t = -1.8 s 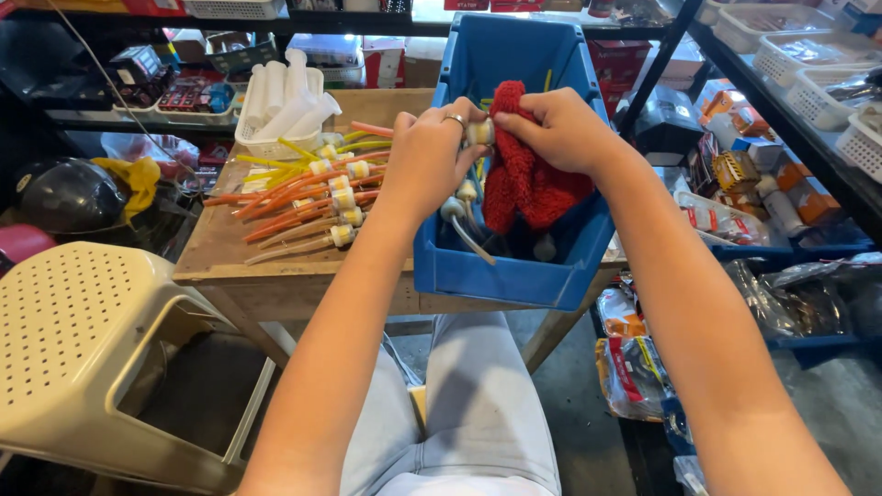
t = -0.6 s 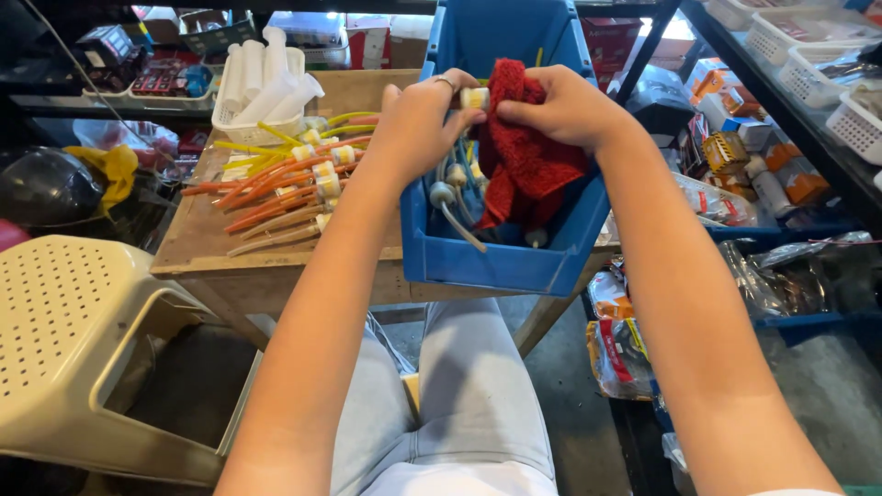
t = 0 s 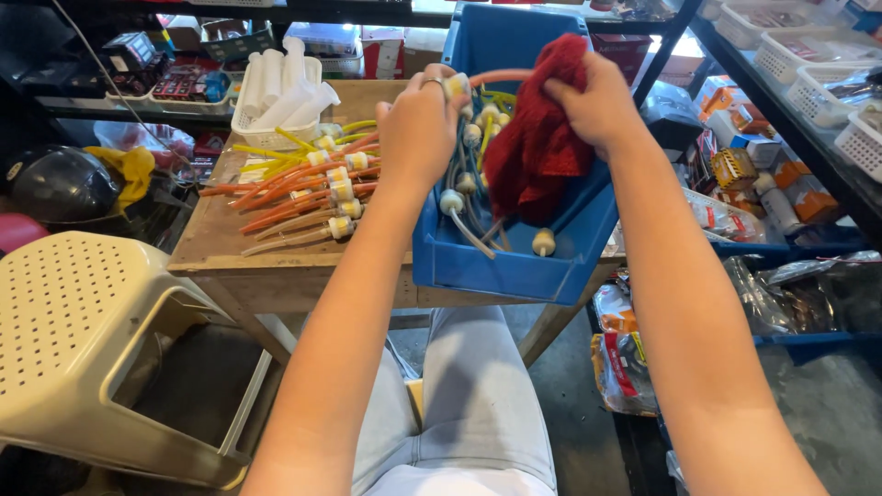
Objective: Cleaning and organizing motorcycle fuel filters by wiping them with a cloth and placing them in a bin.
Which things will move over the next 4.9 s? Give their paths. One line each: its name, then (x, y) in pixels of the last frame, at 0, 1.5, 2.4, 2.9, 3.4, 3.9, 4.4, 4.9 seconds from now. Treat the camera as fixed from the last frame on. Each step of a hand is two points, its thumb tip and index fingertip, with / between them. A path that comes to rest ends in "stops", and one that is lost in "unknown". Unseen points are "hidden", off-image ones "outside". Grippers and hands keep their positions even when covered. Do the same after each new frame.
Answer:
red cloth: (537, 138) (533, 113) (510, 151) (513, 157) (516, 156) (518, 158) (514, 156) (531, 146)
fuel filter with orange hose: (459, 85) (453, 84) (462, 112) (466, 116) (468, 116) (471, 117) (474, 114) (470, 105)
left hand: (463, 92)/(453, 78) (457, 80)/(442, 78) (465, 99)/(447, 101) (466, 99)/(446, 101) (465, 97)/(448, 102) (469, 98)/(449, 103) (469, 104)/(458, 100) (466, 91)/(455, 96)
right hand: (548, 85)/(548, 64) (553, 78)/(565, 52) (520, 124)/(502, 105) (512, 125)/(502, 107) (518, 119)/(511, 102) (519, 115)/(511, 110) (525, 113)/(520, 108) (538, 102)/(534, 95)

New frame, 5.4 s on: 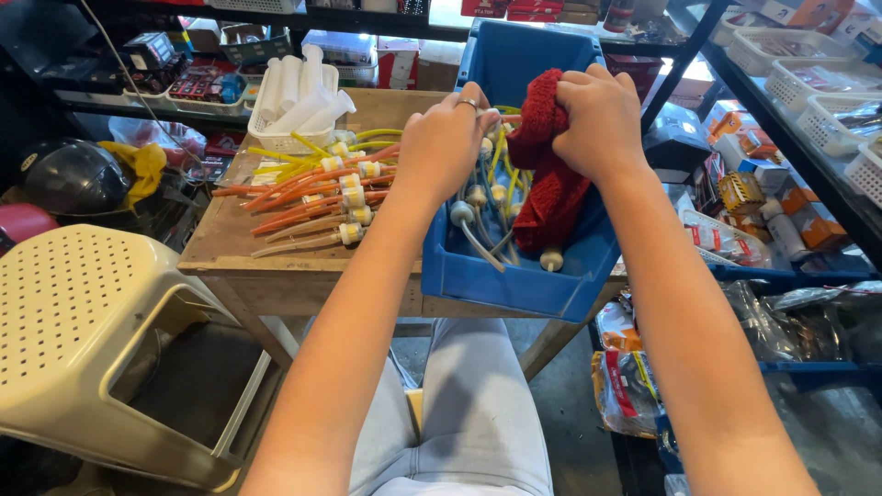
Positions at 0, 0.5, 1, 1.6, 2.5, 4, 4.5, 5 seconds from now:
red cloth: (546, 163) (555, 166) (598, 102) (560, 139) (538, 151) (536, 170) stops
fuel filter with orange hose: (491, 118) (488, 115) (470, 100) (480, 107) (486, 114) stops
left hand: (495, 108)/(479, 108) (486, 105)/(473, 107) (466, 89)/(461, 100) (474, 95)/(466, 102) (489, 113)/(473, 76) (483, 113)/(467, 89) stops
right hand: (566, 123)/(557, 113) (579, 125)/(570, 116) (672, 45)/(659, 38) (578, 81)/(567, 72) (537, 123)/(526, 111) (517, 118)/(520, 118) (525, 130)/(517, 121) (524, 127)/(513, 110)

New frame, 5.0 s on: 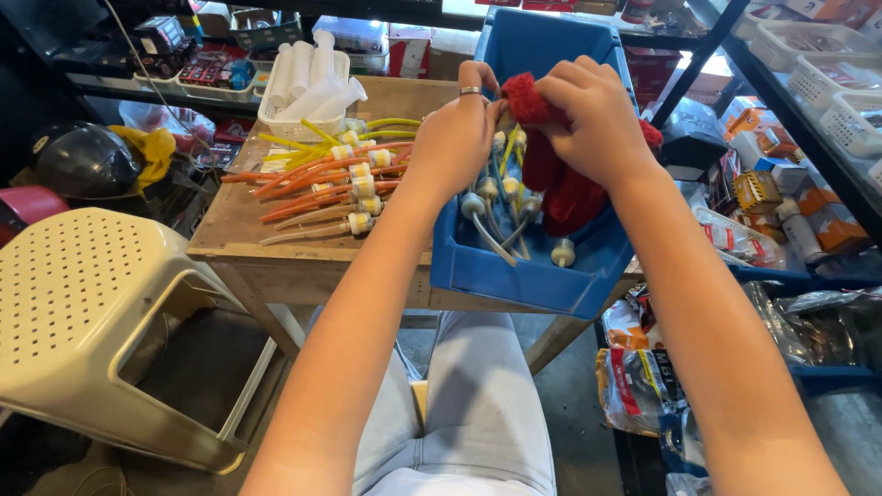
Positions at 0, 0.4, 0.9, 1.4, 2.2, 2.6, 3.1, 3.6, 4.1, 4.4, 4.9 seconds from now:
red cloth: (551, 168) (551, 170) (551, 177) (546, 185) (546, 171) (545, 178) (548, 168) (582, 112) (618, 101) (539, 177) (546, 175)
right hand: (542, 117)/(532, 99) (545, 112)/(537, 103) (544, 115)/(540, 106) (527, 106)/(525, 111) (557, 113)/(543, 104) (550, 113)/(542, 107) (560, 109)/(548, 96) (654, 25)/(648, 27) (718, 38)/(681, 58) (542, 143)/(528, 120) (544, 114)/(546, 138)

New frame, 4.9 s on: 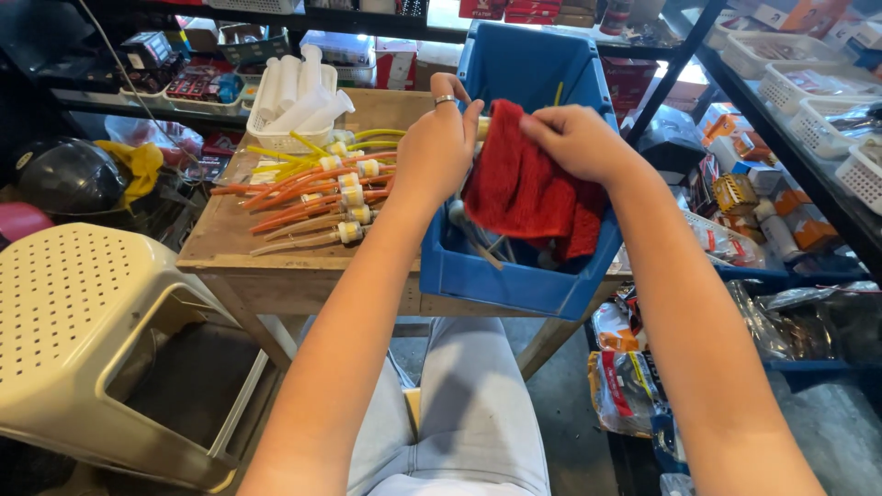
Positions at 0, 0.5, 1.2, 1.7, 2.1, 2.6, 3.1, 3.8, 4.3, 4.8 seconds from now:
red cloth: (531, 182) (532, 168) (512, 169) (583, 156) (673, 98) (532, 154) (528, 166) (529, 181) (523, 190) (514, 194)
fuel filter with orange hose: (481, 128) (481, 122) (470, 111) (462, 103) (459, 63) (528, 90) (550, 74) (543, 77) (524, 100) (514, 110)
left hand: (475, 103)/(457, 97) (474, 104)/(454, 98) (483, 110)/(467, 99) (465, 94)/(462, 101) (451, 35)/(465, 65) (535, 105)/(533, 78) (515, 109)/(517, 81) (530, 100)/(522, 83) (548, 107)/(543, 109) (529, 113)/(545, 95)
right hand: (527, 123)/(529, 146) (542, 97)/(550, 119) (505, 117)/(490, 107) (556, 133)/(541, 134) (638, 49)/(622, 44) (549, 104)/(541, 91) (543, 88)/(531, 96) (535, 129)/(523, 106) (543, 148)/(533, 135) (531, 134)/(527, 148)

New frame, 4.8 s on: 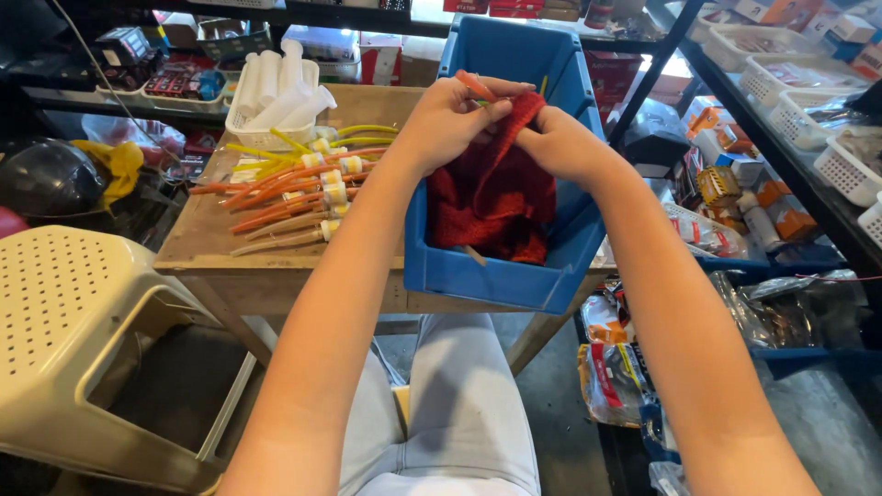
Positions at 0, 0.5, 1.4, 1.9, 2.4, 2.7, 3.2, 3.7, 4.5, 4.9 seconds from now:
red cloth: (496, 190) (496, 192) (501, 188) (501, 185) (512, 184) stops
fuel filter with orange hose: (493, 105) (495, 112) (488, 100) (492, 101) (502, 110) (500, 110) (504, 102) (507, 109) (500, 118) (502, 120)
left hand: (508, 108)/(524, 89) (508, 114)/(526, 103) (495, 87)/(506, 91) (502, 108)/(502, 85) (513, 124)/(510, 92) (510, 118)/(502, 89) (510, 94)/(498, 102) (516, 109)/(505, 105) (502, 111)/(505, 107) (503, 109)/(501, 102)
right hand: (512, 128)/(509, 143) (524, 127)/(511, 148) (514, 164)/(519, 155) (516, 142)/(520, 158) (526, 124)/(516, 121) (514, 134)/(519, 129) (527, 125)/(519, 130) (530, 136)/(526, 130) (519, 149)/(520, 138) (522, 141)/(524, 135)

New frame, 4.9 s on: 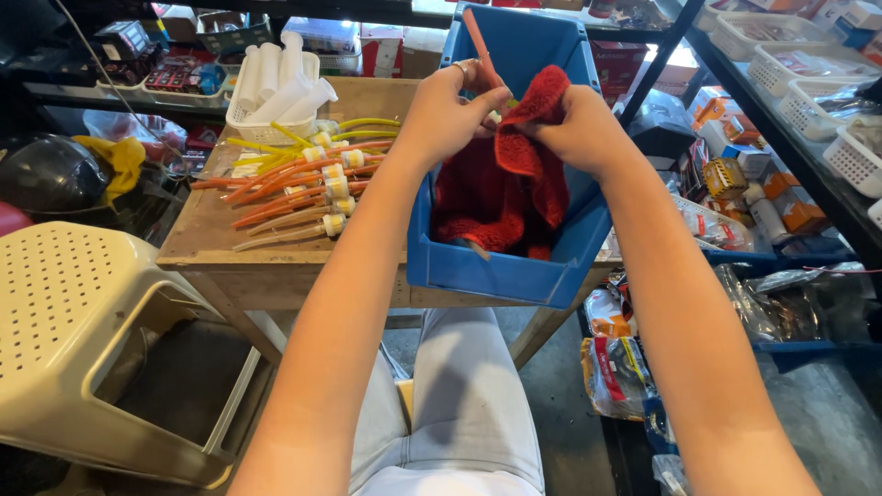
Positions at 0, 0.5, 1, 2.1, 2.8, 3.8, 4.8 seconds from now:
left hand: (504, 95)/(503, 88) (503, 97)/(503, 87) (508, 108)/(504, 98) (498, 95)/(511, 87) (487, 73)/(497, 68) (509, 122)/(517, 87) (503, 109)/(514, 87)
right hand: (524, 128)/(526, 122) (528, 129)/(519, 130) (530, 117)/(519, 128) (517, 145)/(517, 123) (516, 150)/(525, 139) (521, 133)/(526, 124) (518, 140)/(524, 116)

